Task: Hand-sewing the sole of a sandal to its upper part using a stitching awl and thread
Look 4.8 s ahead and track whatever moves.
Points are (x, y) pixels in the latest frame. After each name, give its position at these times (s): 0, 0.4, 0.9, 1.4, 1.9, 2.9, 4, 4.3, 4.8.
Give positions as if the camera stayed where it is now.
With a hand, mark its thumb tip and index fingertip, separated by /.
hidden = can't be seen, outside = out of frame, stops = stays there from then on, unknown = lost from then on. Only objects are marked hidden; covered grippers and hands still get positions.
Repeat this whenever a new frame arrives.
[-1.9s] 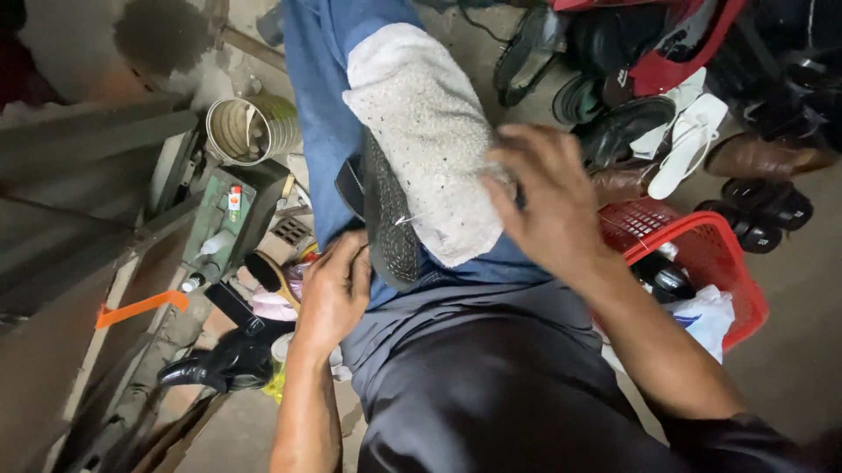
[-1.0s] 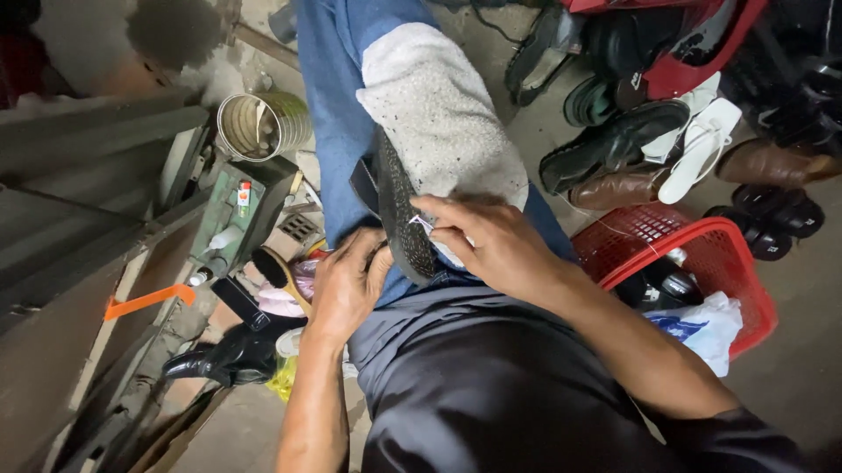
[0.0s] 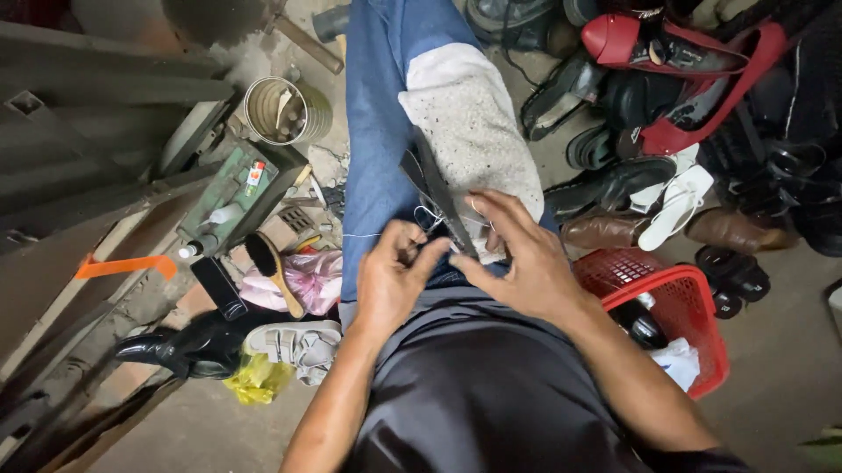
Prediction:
black flip-flop sandal: (435, 194) (450, 198) (447, 200) (447, 198) (420, 206) (455, 191) (485, 175) (485, 175) (459, 195)
stitching awl: (409, 250) (421, 254) (421, 258) (395, 264) (309, 277) (447, 254) (474, 236) (474, 239) (432, 257)
white thread: (426, 217) (438, 220) (446, 232) (438, 228) (391, 245) stops
left hand: (447, 246)/(422, 244) (443, 242)/(450, 236) (442, 237)/(426, 268) (421, 257)/(427, 251) (340, 267)/(332, 256) (456, 250)/(474, 224) (484, 244)/(502, 217) (478, 246)/(503, 216) (439, 252)/(471, 229)
right hand: (462, 265)/(468, 201) (464, 235)/(475, 225) (461, 230)/(475, 234) (457, 238)/(473, 234) (525, 201)/(537, 184) (486, 254)/(524, 249) (531, 212)/(543, 243) (528, 213)/(539, 242) (489, 239)/(492, 227)

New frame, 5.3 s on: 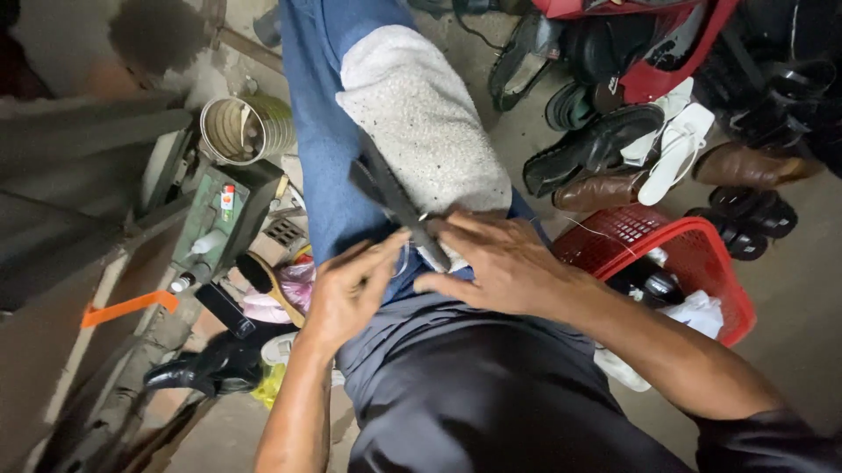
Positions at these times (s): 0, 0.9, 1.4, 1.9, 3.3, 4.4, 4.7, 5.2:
black flip-flop sandal: (397, 201) (378, 209) (378, 209) (378, 209) (392, 207) (355, 230) (355, 230) (386, 202)
stitching awl: (375, 269) (360, 259) (320, 284) (326, 286) (376, 259) (361, 273) (387, 273) (397, 268)
white thread: (405, 252) (403, 224) (396, 228) (360, 251) (405, 231) (415, 220) (448, 204) (369, 248)
left hand: (394, 256)/(416, 234) (379, 247)/(386, 245) (350, 280)/(324, 300) (349, 277)/(334, 275) (388, 244)/(380, 264) (384, 265)/(379, 242) (403, 268)/(412, 242) (415, 260)/(424, 233)
right hand: (430, 255)/(433, 227) (418, 220)/(404, 218) (416, 227)/(398, 206) (435, 290)/(422, 303) (418, 237)/(435, 230) (419, 234)/(418, 222) (464, 196)/(477, 223) (441, 254)/(442, 212)

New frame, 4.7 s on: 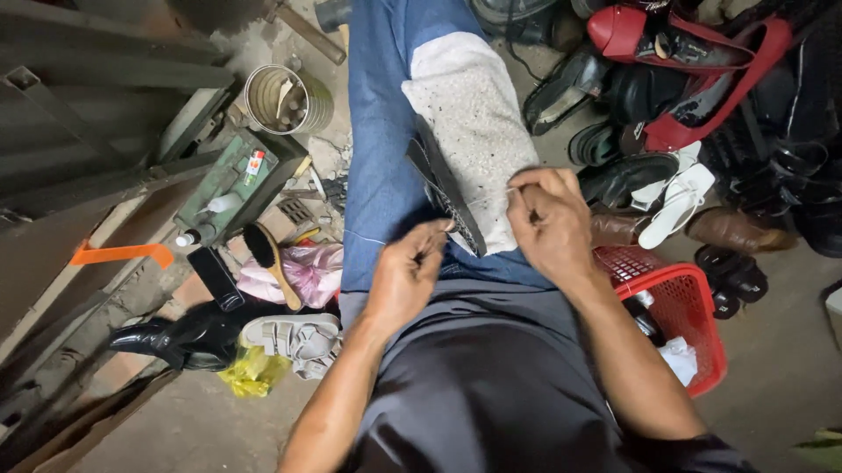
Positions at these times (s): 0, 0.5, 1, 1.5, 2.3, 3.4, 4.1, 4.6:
black flip-flop sandal: (445, 188) (452, 179) (486, 167) (468, 169) (477, 169) (431, 197) stops
stitching awl: (422, 255) (434, 250) (480, 229) (475, 215) (467, 219) (393, 241) (414, 232) (412, 238)
white thread: (482, 205) (398, 232) (398, 232) (398, 232) (398, 232) (441, 221) (442, 217) (442, 224)
left hand: (439, 252)/(453, 229) (452, 247)/(468, 221) (488, 228)/(509, 201) (482, 227)/(497, 197) (464, 226)/(496, 197) (415, 235)/(432, 232) (429, 219)/(424, 238) (433, 236)/(427, 236)
right hand: (510, 195)/(516, 223) (484, 242)/(489, 204) (565, 193)/(560, 232) (568, 187)/(556, 226) (508, 208)/(521, 200) (526, 177)/(534, 184) (473, 209)/(461, 206) (484, 220)/(468, 220)

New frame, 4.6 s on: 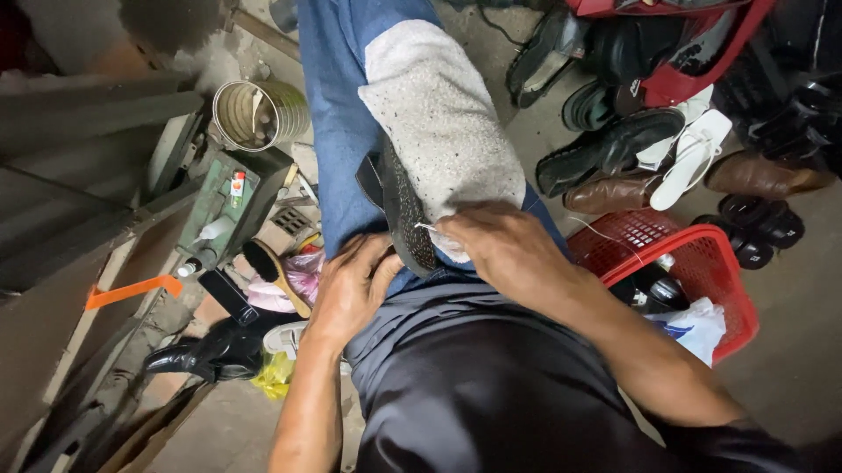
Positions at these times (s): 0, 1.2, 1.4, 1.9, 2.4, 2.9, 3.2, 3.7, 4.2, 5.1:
black flip-flop sandal: (401, 208) (401, 208) (401, 208) (401, 208) (401, 208) (401, 208) (401, 208) (388, 209) (416, 199) (402, 207)
stitching awl: (383, 256) (377, 260) (376, 261) (379, 260) (378, 260) (345, 278) (333, 292) (372, 261) (408, 286) (319, 309)
white thread: (425, 226) (423, 219) (423, 218) (423, 214) (421, 212) (412, 227) (372, 252) (395, 239) (428, 237) (419, 226)
left hand: (404, 252)/(400, 251) (403, 256)/(396, 249) (403, 256)/(397, 250) (402, 255)/(397, 249) (405, 255)/(396, 251) (375, 276)/(348, 293) (353, 282)/(340, 301) (392, 248)/(387, 249) (421, 258)/(418, 287) (353, 305)/(358, 295)
right hand: (454, 230)/(438, 231) (434, 226)/(431, 224) (430, 224)/(430, 220) (437, 235)/(427, 232) (429, 232)/(419, 234) (433, 232)/(422, 229) (438, 244)/(425, 248) (403, 292)/(400, 251) (434, 234)/(453, 221) (529, 191)/(551, 231)

